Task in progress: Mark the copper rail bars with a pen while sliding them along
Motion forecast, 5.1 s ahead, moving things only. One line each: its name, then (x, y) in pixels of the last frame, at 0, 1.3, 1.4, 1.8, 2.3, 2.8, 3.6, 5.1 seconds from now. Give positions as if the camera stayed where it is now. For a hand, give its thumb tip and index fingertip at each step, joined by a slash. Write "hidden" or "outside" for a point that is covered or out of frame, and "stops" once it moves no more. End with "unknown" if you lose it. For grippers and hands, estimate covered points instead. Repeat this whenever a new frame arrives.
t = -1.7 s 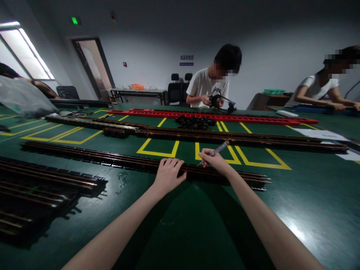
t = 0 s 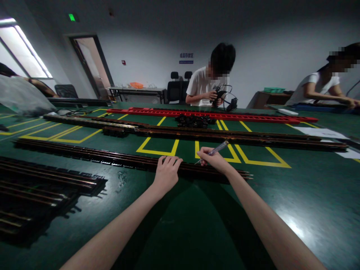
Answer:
black rail with copper bars: (130, 160) (130, 160) (130, 160) (126, 159) (122, 158) stops
left hand: (174, 167)/(182, 161) (185, 169)/(182, 162) (184, 169)/(183, 162) (179, 167)/(183, 162) (174, 167)/(182, 161) (173, 166)/(182, 161) (184, 170)/(183, 162) (185, 170)/(182, 162)

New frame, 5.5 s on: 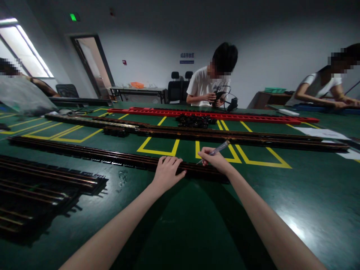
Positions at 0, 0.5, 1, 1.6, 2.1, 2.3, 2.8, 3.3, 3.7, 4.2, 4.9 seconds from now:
black rail with copper bars: (120, 158) (120, 158) (117, 157) (113, 156) (112, 156) (111, 155) (111, 156) (110, 156) (109, 156) (108, 156) (106, 155)
left hand: (184, 169)/(182, 162) (184, 169)/(183, 162) (181, 167)/(183, 162) (176, 166)/(182, 161) (175, 167)/(183, 162) (177, 167)/(184, 161) (187, 171)/(184, 161) (188, 171)/(183, 161) (189, 172)/(182, 162) (185, 169)/(182, 162) (177, 166)/(182, 161)

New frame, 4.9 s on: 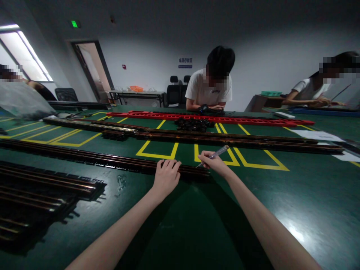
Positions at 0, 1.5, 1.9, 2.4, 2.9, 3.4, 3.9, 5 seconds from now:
gray pen-like marking tool: (214, 155) (217, 155) (222, 157) (213, 163) (194, 181) (188, 183) (151, 183) (104, 178)
black rail with copper bars: (105, 160) (104, 160) (105, 160) (95, 158) (90, 159) (81, 164) (45, 166) (8, 165)
left hand: (176, 170)/(181, 164) (174, 169)/(179, 165) (174, 170)/(179, 165) (175, 170)/(179, 164) (170, 171)/(164, 163) (162, 175)/(156, 165) (129, 172)/(127, 164) (86, 161)/(88, 164)
right hand: (195, 157)/(203, 162) (200, 155)/(207, 162) (206, 156)/(212, 164) (197, 152)/(197, 162) (191, 175)/(190, 174) (183, 177)/(183, 174) (147, 176)/(148, 175) (101, 174)/(109, 168)

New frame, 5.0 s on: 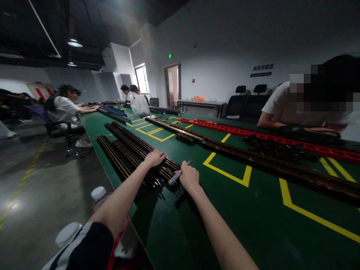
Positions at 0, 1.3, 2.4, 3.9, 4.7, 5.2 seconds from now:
gray pen-like marking tool: (178, 175) (325, 223) (318, 200) (317, 235) (322, 237) (326, 248)
black rail with copper bars: (141, 146) (182, 157) stops
black rail with copper bars: (292, 173) (292, 173) (287, 181) (335, 231) outside outside
left hand: (167, 155)/(166, 157) (257, 184)/(256, 176) (262, 169)/(256, 161) (257, 191)/(253, 183) (262, 199)/(259, 191) (265, 204)/(261, 194)
right hand: (177, 170)/(182, 168) (325, 213)/(327, 200) (326, 196)/(338, 190) (314, 220)/(321, 216) (311, 222)/(331, 230) (316, 230)/(329, 229)

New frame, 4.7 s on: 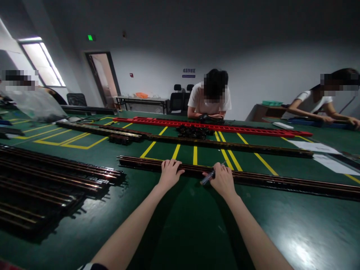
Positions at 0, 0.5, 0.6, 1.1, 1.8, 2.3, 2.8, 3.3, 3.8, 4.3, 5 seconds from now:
gray pen-like marking tool: (209, 177) (210, 182) (210, 182) (207, 184) (205, 184) (207, 184) stops
black rail with copper bars: (239, 178) (238, 178) (239, 179) (243, 183) (237, 183) (232, 183) stops
left hand: (183, 169)/(182, 165) (184, 172)/(183, 166) (183, 172)/(183, 166) (192, 177)/(194, 171) (164, 166)/(164, 160) (135, 162)/(134, 158) (133, 161)/(131, 158) (135, 162)/(139, 163) (138, 163)/(141, 165) (145, 164)/(149, 168) (145, 164)/(149, 168)
right hand: (204, 171)/(212, 171) (206, 174)/(212, 171) (204, 176)/(209, 170) (201, 177)/(208, 175) (199, 177)/(208, 176) (201, 175)/(208, 176) (201, 176)/(209, 177) (206, 177)/(213, 179) (207, 177)/(209, 175) (206, 175)/(209, 178) (205, 175)/(208, 179)

